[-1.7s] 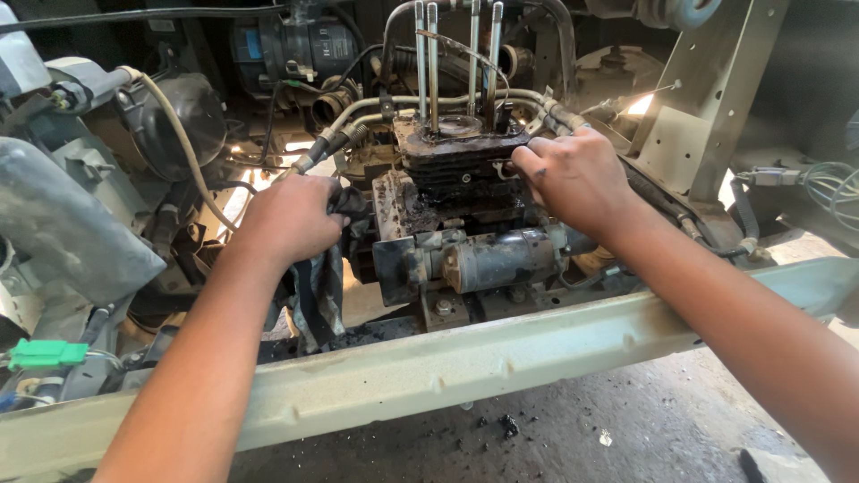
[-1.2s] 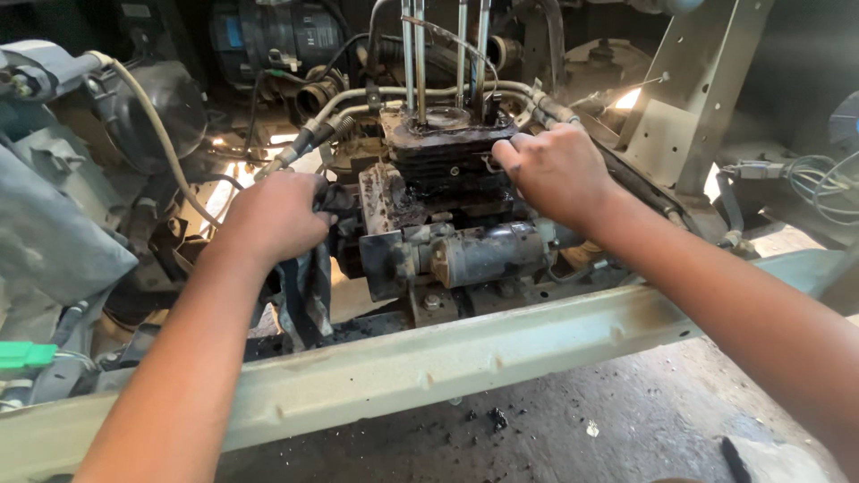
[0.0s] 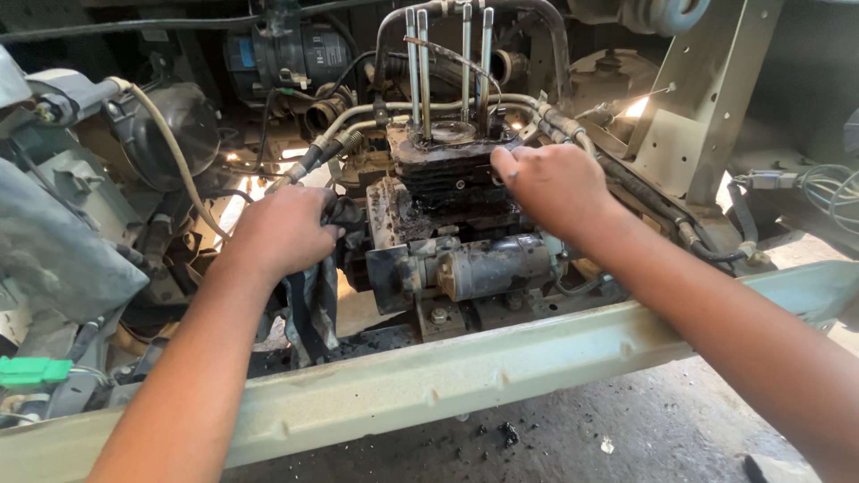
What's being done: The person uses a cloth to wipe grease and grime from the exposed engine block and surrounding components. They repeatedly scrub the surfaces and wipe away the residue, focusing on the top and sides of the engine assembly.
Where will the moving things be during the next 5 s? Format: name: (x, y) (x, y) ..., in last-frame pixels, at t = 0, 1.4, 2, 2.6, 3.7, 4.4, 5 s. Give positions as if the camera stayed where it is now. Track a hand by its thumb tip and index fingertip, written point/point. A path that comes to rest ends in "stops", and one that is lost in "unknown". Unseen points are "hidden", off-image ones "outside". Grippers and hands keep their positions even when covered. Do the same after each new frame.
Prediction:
flat metal scraper blade: hidden (605, 194) (616, 211) hidden hidden hidden (441, 218)
right hand: (524, 172)/(514, 164) (504, 219)/(523, 213) (525, 221)/(514, 209) (510, 221)/(497, 208) (492, 234)/(491, 226) (449, 233)/(464, 215) (458, 227)/(442, 198)

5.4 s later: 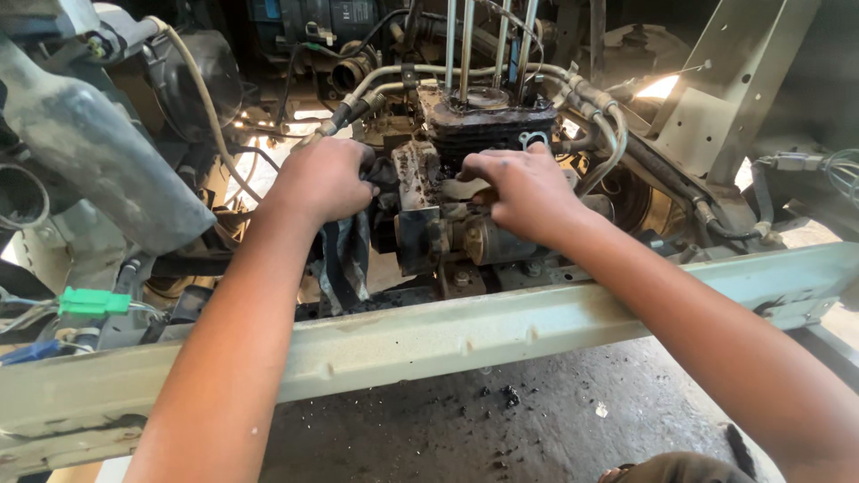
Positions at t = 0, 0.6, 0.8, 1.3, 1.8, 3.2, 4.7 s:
flat metal scraper blade: (464, 189) (472, 187) (472, 183) (461, 185) (441, 185) (462, 191) (465, 183)
right hand: (483, 193)/(469, 166) (486, 197)/(472, 179) (488, 195)/(476, 173) (479, 196)/(463, 169) (474, 200)/(446, 168) (482, 202)/(461, 169) (489, 188)/(461, 163)

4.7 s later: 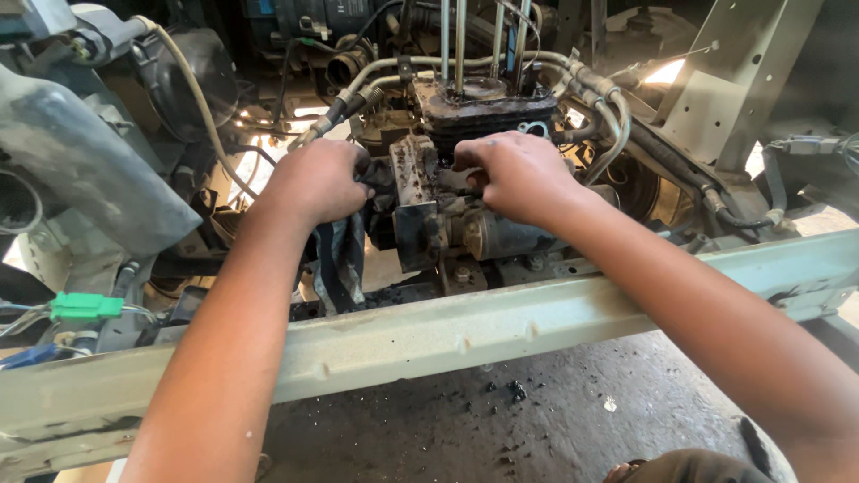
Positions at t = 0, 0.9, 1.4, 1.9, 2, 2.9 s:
right hand: (484, 183)/(455, 158) (478, 189)/(472, 163) (479, 188)/(476, 161) (469, 190)/(463, 172) (468, 192)/(463, 174) (462, 187)/(452, 160)

